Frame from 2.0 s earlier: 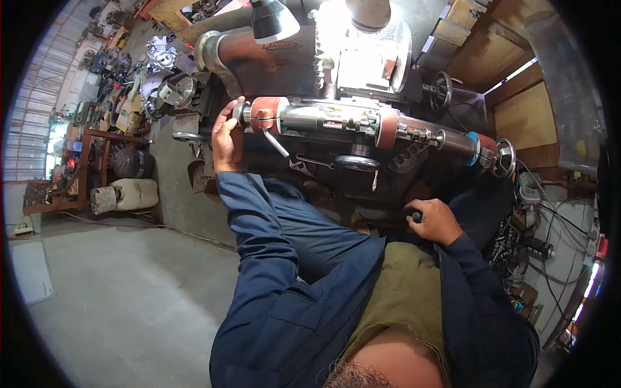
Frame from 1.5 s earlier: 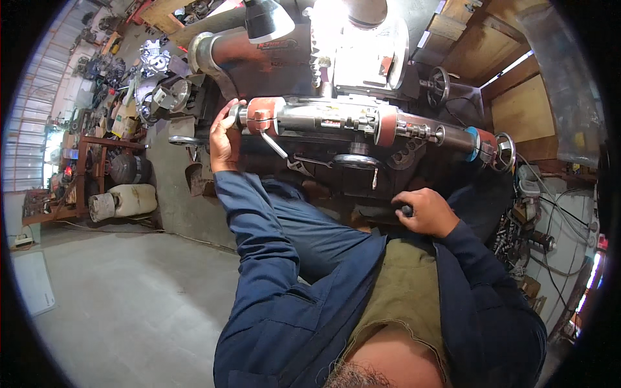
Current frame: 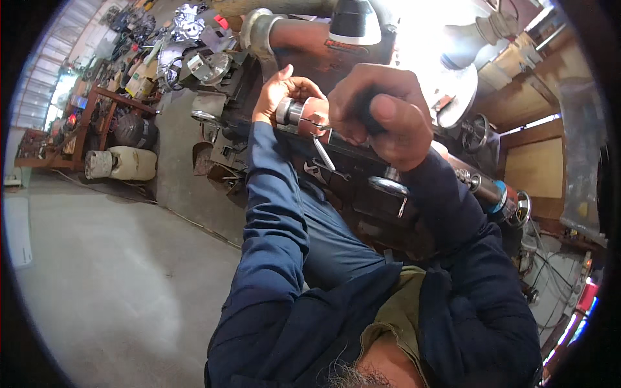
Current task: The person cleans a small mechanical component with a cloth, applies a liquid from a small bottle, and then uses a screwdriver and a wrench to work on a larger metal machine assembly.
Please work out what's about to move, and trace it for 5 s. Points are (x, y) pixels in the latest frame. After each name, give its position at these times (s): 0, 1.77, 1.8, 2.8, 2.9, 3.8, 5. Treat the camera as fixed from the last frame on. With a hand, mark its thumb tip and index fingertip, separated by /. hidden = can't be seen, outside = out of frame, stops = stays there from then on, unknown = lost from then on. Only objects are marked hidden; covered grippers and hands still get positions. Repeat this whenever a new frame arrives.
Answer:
black-handled screwdriver: (361, 113) (332, 229) (330, 230) (319, 108) (309, 107) (295, 223) (316, 223)
left hand: (283, 63)/(315, 90) (272, 91)/(289, 92) (274, 92)/(289, 97) (286, 62)/(318, 86) (282, 67)/(314, 82) (282, 81)/(294, 107) (254, 77)/(289, 77)
right hand: (396, 103)/(339, 113) (313, 246)/(301, 236) (311, 246)/(299, 237) (347, 91)/(294, 102) (310, 124)/(277, 111) (270, 253)/(268, 241) (290, 242)/(283, 231)

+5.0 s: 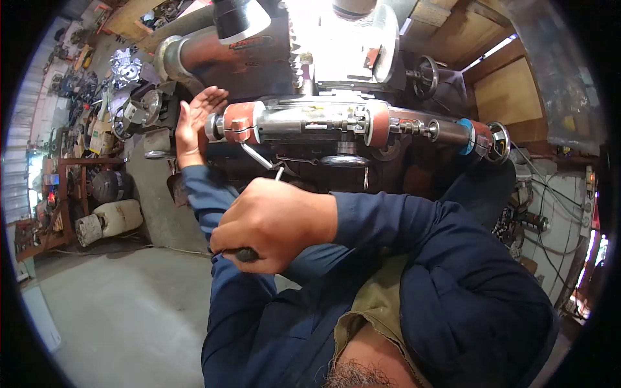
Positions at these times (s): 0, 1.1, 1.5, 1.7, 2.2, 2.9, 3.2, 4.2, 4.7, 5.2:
black-handled screwdriver: (257, 228) (184, 148) (195, 186) (199, 174) (196, 177) (254, 228) (254, 229) (347, 245) (410, 219) (403, 150)
left hand: (182, 103)/(217, 89) (201, 91)/(235, 96) (207, 82)/(241, 102) (205, 84)/(238, 97) (204, 91)/(229, 99) (210, 119)/(225, 112) (213, 116)/(225, 107) (200, 85)/(223, 79) (163, 206)/(169, 204) (300, 239)/(302, 240)
right hand: (238, 253)/(227, 245) (161, 156)/(168, 149) (187, 208)/(159, 192) (182, 203)/(161, 186) (180, 227)/(170, 208) (242, 253)/(225, 245) (242, 253)/(225, 246) (345, 247)/(332, 238) (395, 220)/(392, 211) (388, 152)/(376, 127)

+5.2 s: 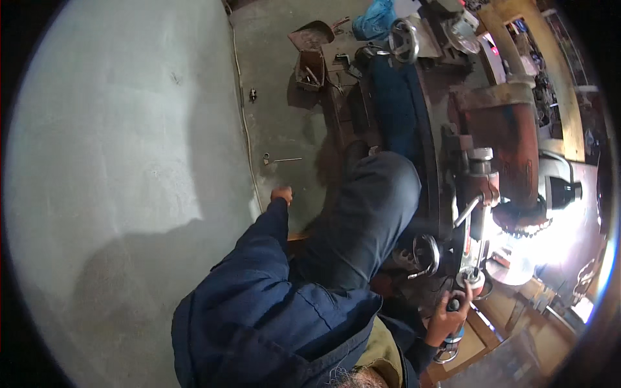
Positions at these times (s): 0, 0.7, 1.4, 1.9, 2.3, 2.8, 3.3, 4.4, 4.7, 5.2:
black-handled screwdriver: (453, 305) hidden hidden (485, 306) (440, 361) (407, 372) (436, 341) (491, 291) (482, 281) (475, 268)
small cylindrical metal part: (253, 95) (253, 95) (259, 115) (298, 180) (395, 154) (460, 227) (460, 233) (464, 242) stops
left hand: (290, 187)/(287, 189) (259, 108)/(251, 99) (264, 117)/(259, 112) (297, 163)/(302, 167) (395, 172)/(409, 155) (469, 234)/(467, 224) (466, 238)/(466, 229) (469, 247)/(470, 239) (471, 252)/(472, 243) (471, 248)/(472, 246)
right hand: (448, 293)/(465, 281) (486, 288)/(486, 281) (476, 273)/(476, 278) (485, 288)/(485, 288) (442, 350)/(445, 346) (408, 364)/(411, 360) (434, 335)/(442, 328) (490, 284)/(496, 276) (480, 277)/(488, 268) (470, 263)/(478, 256)

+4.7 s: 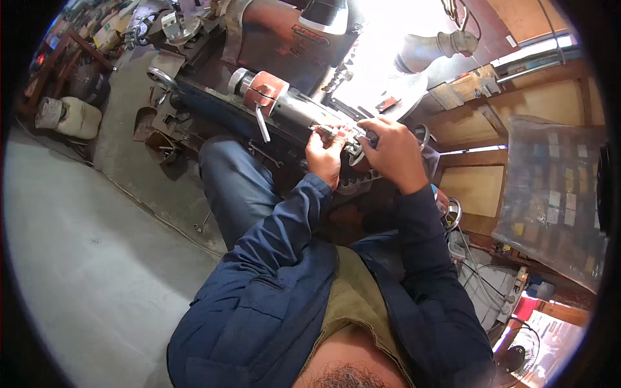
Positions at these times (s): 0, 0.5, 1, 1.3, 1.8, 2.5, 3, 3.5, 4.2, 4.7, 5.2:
black-handled screwdriver: (373, 139) (356, 137) (352, 134) (353, 135) (356, 134) (308, 55) (249, 45) (202, 93) (216, 111) (212, 109) (212, 117)
left hand: (343, 131)/(337, 124) (338, 129)/(341, 126) (296, 113)/(318, 108) (290, 108)/(321, 102) (294, 110)/(318, 106) (293, 111)/(322, 111) (294, 111)/(324, 114) (294, 114)/(325, 117) (283, 117)/(319, 115) stops
right hand: (364, 139)/(364, 124) (345, 140)/(347, 128) (342, 143)/(348, 126) (344, 143)/(348, 126) (343, 142)/(347, 120) (304, 11)/(291, 33) (241, 2)/(233, 40) (194, 100)/(187, 79) (189, 123)/(196, 110) (188, 114)/(187, 93) (188, 123)/(188, 102)

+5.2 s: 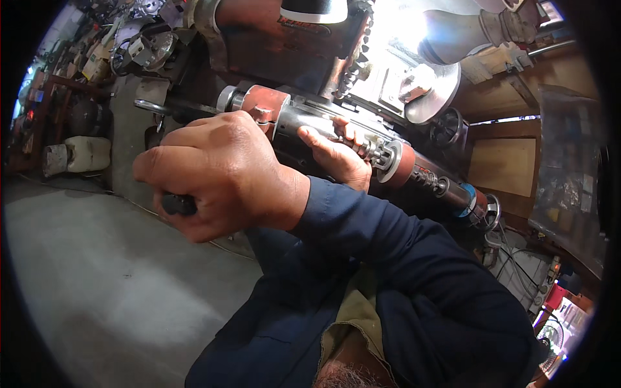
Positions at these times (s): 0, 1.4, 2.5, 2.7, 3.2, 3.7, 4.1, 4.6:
black-handled screwdriver: (196, 186) (381, 141) (381, 139) (383, 136) (462, 138) (400, 148) (391, 145) (389, 144)
left hand: (293, 131)/(336, 118) (306, 125)/(347, 109) (325, 133)/(344, 127) (354, 132)/(351, 128) (348, 134)/(346, 128) (347, 136)/(343, 129) (350, 134)/(351, 125) (349, 134)/(349, 126)
right hand: (171, 199)/(159, 181) (363, 155)/(370, 125) (364, 155)/(370, 128) (366, 151)/(373, 125) (438, 127)/(441, 122) (378, 156)/(385, 131) (374, 159)/(380, 133) (371, 156)/(373, 131)

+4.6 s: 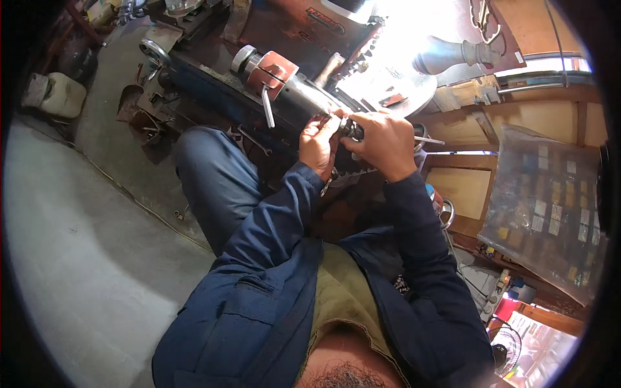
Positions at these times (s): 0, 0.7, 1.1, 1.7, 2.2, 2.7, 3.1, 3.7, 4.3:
black-handled screwdriver: (367, 132) (356, 125) (376, 114) (361, 129) (363, 130) (395, 118) (390, 123) (386, 124) (470, 94)
small cylindrical metal part: (340, 123) (330, 123) (325, 124) (334, 126) (337, 125) (330, 126) (329, 127) (328, 127) outside
left hand: (332, 118)/(334, 112) (330, 121)/(322, 115) (321, 120)/(315, 115) (329, 119)/(324, 117) (329, 117)/(322, 118) (339, 124)/(334, 116) (338, 124)/(333, 115) (339, 126)/(333, 118) (182, 7)/(203, 12)
right hand: (349, 139)/(355, 118) (345, 136)/(346, 116) (361, 121)/(360, 110) (351, 140)/(354, 121) (352, 137)/(356, 121) (381, 115)/(379, 101) (379, 119)/(378, 109) (374, 122)/(376, 111) (507, 83)/(452, 58)

